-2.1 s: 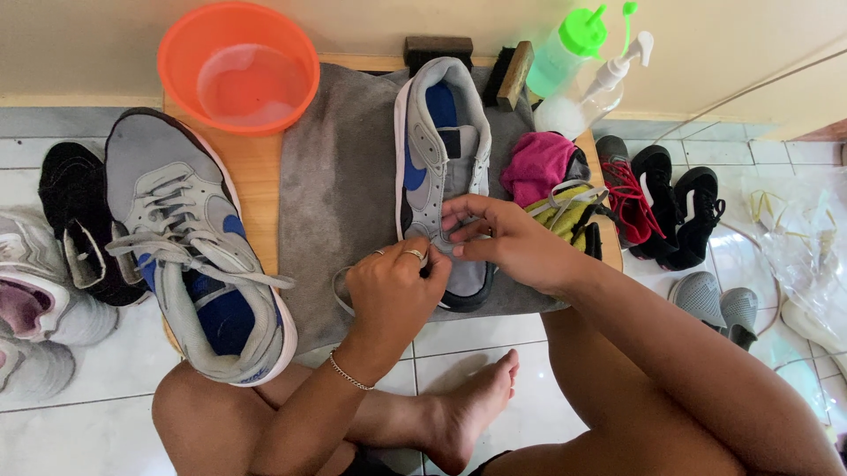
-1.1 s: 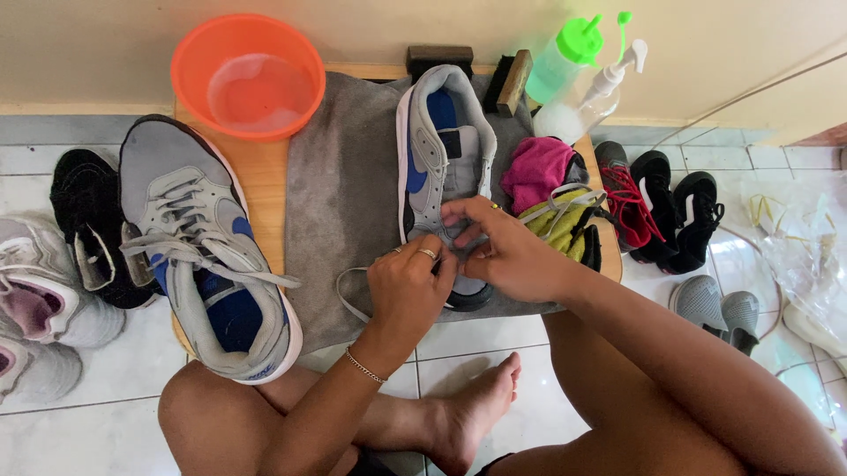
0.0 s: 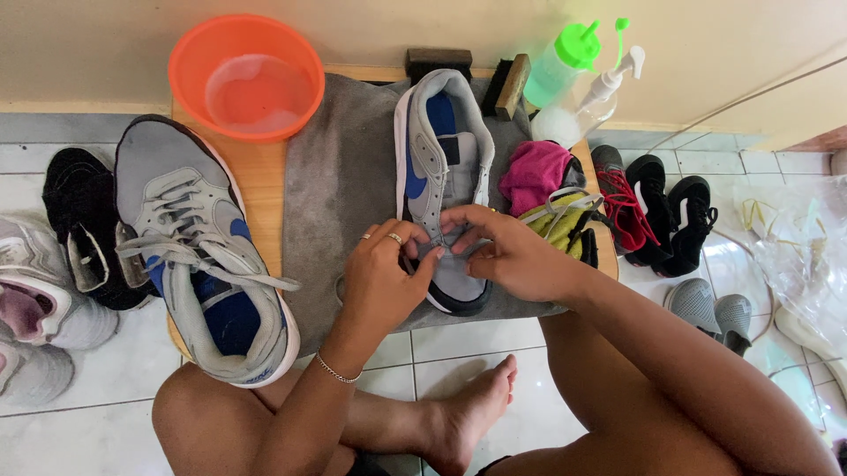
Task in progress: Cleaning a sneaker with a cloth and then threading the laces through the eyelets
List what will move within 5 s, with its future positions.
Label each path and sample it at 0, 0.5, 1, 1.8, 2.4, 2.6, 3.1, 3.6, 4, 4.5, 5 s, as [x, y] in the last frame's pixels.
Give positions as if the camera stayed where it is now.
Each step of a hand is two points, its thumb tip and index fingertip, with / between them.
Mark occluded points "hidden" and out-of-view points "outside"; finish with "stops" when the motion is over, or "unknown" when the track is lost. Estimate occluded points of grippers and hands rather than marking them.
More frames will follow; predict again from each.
grey and blue sneaker: [443, 185] [444, 184] [445, 182] [433, 180] [432, 182] [432, 180] [432, 182] [430, 184] [426, 183] stops
grey shoelace: [438, 246] [440, 246] [443, 244] [439, 235] [439, 238] [440, 235] [441, 234] [441, 230] stops
left hand: [437, 253]/[425, 248] [440, 251]/[425, 245] [434, 245]/[448, 202] [435, 236]/[427, 226] [435, 239]/[432, 230] [436, 240]/[432, 232] [441, 240]/[435, 228] [444, 247]/[436, 225] [442, 247]/[434, 224] [441, 250]/[439, 227] [455, 271]/[435, 227]
right hand: [470, 270]/[441, 223] [469, 272]/[437, 223] [470, 274]/[439, 226] [450, 231]/[439, 227] [454, 235]/[447, 235] [451, 236]/[451, 228] [441, 231]/[441, 234] [440, 227]/[442, 230] [441, 225]/[445, 228] [450, 233]/[447, 225] [462, 227]/[450, 218]

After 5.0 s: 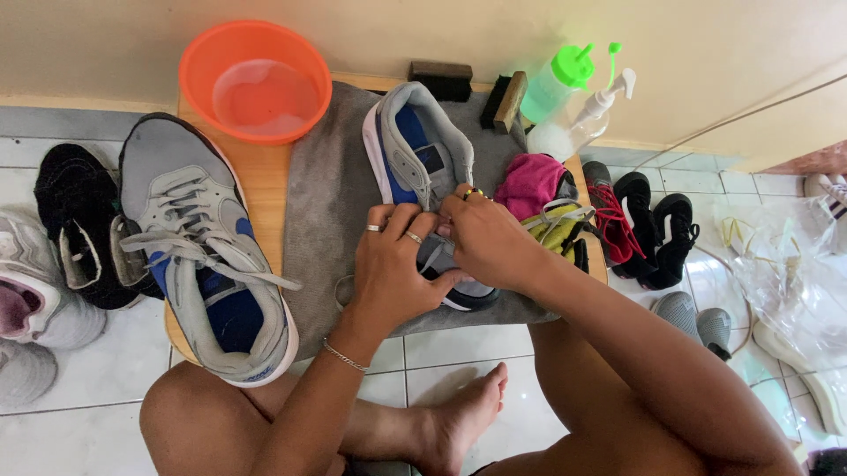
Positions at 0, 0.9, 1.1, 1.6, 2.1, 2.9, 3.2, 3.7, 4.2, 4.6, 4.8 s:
grey shoelace: [442, 231] [446, 238] [453, 228] [481, 221] [470, 235] [433, 268] [432, 265] [435, 242] [430, 252] [438, 250] [439, 246]
left hand: [455, 275]/[438, 231] [439, 277]/[438, 227] [439, 280]/[444, 218] [444, 268]/[441, 211] [455, 259]/[459, 251] [442, 253]/[445, 244] [442, 255]/[448, 237] [431, 243]/[432, 195] [431, 242]/[427, 187] [433, 247]/[430, 184] [429, 249]/[438, 188]
right hand: [462, 233]/[451, 224] [457, 238]/[454, 236] [466, 218]/[463, 218] [488, 199]/[487, 194] [480, 228]/[474, 206] [467, 219]/[491, 217] [460, 217]/[468, 220] [458, 236]/[462, 234] [431, 246]/[429, 247] [461, 247]/[445, 238] [446, 243]/[441, 238]

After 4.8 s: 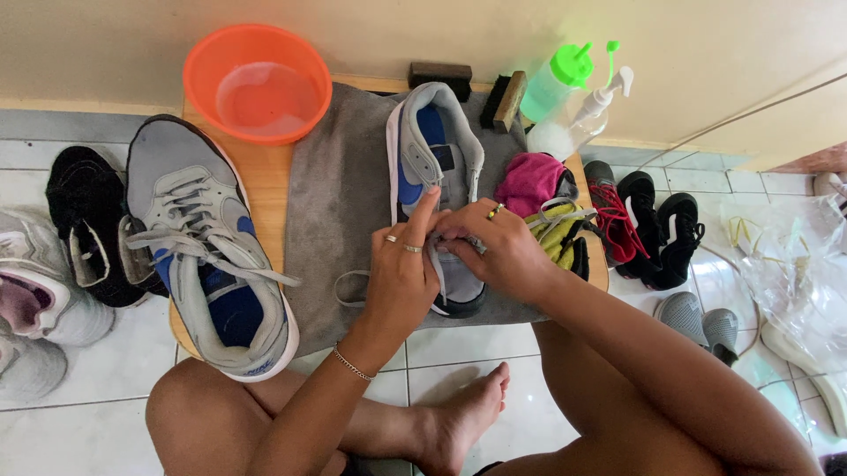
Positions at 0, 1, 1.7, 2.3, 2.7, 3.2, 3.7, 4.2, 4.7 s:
grey and blue sneaker: [437, 196] [440, 197] [439, 199] [442, 206] [443, 204] [443, 204] [443, 204] [443, 204] [454, 230]
grey shoelace: [437, 245] [472, 250] [527, 251] [594, 232] [458, 236] [455, 246] [563, 221] [508, 147] [502, 190]
left hand: [427, 247]/[435, 187] [457, 255]/[464, 214] [459, 257]/[462, 215] [442, 270]/[429, 227] [414, 284]/[411, 269] [443, 365]/[444, 325] [479, 294]/[444, 202] [567, 150]/[579, 167] [596, 14]/[611, 41]
right hand: [444, 241]/[438, 236] [474, 241]/[465, 247] [583, 251]/[577, 249] [520, 141]/[527, 137] [462, 206]/[464, 194] [451, 195]/[449, 192] [713, 199]/[701, 170] [539, 155]/[535, 126] [459, 230]/[449, 238]

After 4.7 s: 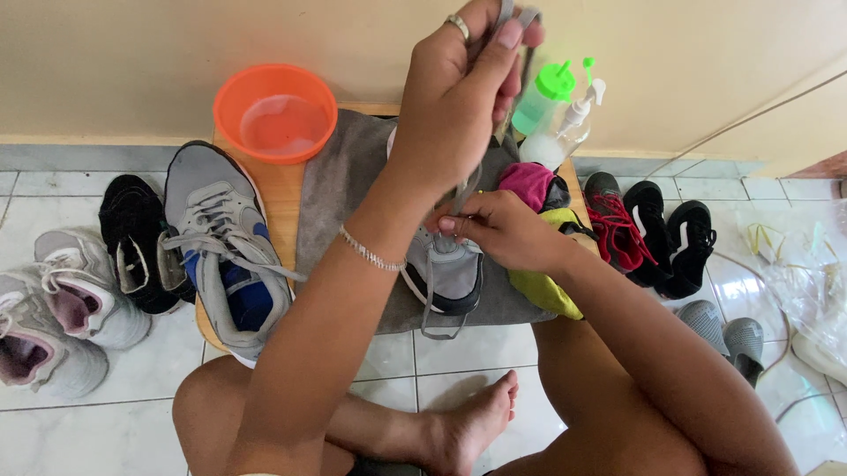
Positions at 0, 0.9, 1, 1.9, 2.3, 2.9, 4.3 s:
grey and blue sneaker: [442, 227] [438, 204] stops
grey shoelace: [470, 182] [459, 183] [459, 184] [449, 187] [452, 183] [452, 155] [435, 211]
left hand: [514, 30]/[537, 51] [443, 229]/[442, 195] [443, 229]/[441, 196] [428, 230]/[438, 211] [461, 271]/[444, 211] [455, 266]/[438, 219] [419, 293]/[416, 293]
right hand: [442, 224]/[435, 233] [461, 200]/[453, 203] [460, 204]/[453, 205] [461, 202]/[452, 198] [450, 188]/[447, 181] [471, 97]/[468, 101] [443, 203]/[440, 200]

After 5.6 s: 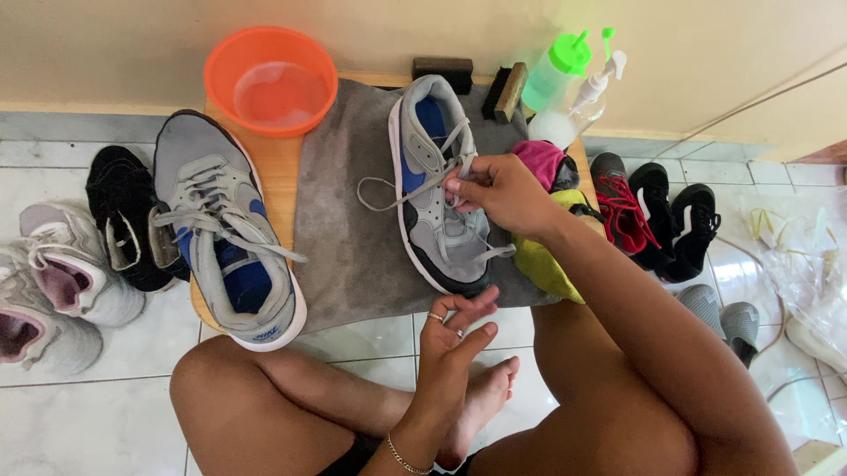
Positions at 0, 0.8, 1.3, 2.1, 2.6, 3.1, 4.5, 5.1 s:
grey shoelace: [443, 182] [474, 150] [480, 136] [487, 119] [468, 172] [474, 178] [466, 202] [456, 203]
left hand: [491, 327]/[468, 313] [485, 298]/[439, 189] [470, 300]/[444, 198] [475, 195]/[483, 188] [465, 170]/[471, 153] [440, 178]/[483, 173] [428, 205]/[429, 193] [412, 209]/[402, 215]
right hand: [447, 185]/[445, 191] [499, 100]/[492, 91] unknown

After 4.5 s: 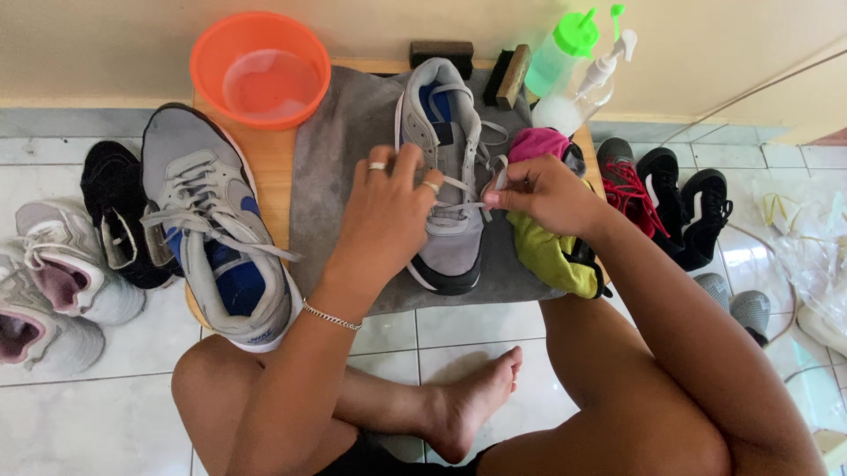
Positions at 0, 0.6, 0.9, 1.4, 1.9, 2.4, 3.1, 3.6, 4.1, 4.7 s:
grey shoelace: [470, 198] [459, 199] [459, 200] [451, 193] [442, 208] [442, 206] [445, 215] stops
left hand: [430, 201]/[430, 189] [413, 206]/[403, 212] [408, 202]/[398, 212] [398, 171]/[383, 152] [252, 132]/[210, 122] [345, 191]/[307, 166] [414, 221]/[424, 194] [419, 210]/[421, 205] [390, 192]/[384, 176] [242, 153]/[227, 127]
right hand: [484, 201]/[484, 203] [485, 210]/[483, 213] [487, 217]/[482, 219] [518, 143]/[507, 150] [648, 61]/[627, 67] [558, 148]/[564, 145] [468, 225]/[471, 209] [462, 223]/[470, 213] [481, 229]/[479, 211] [592, 155]/[612, 158]

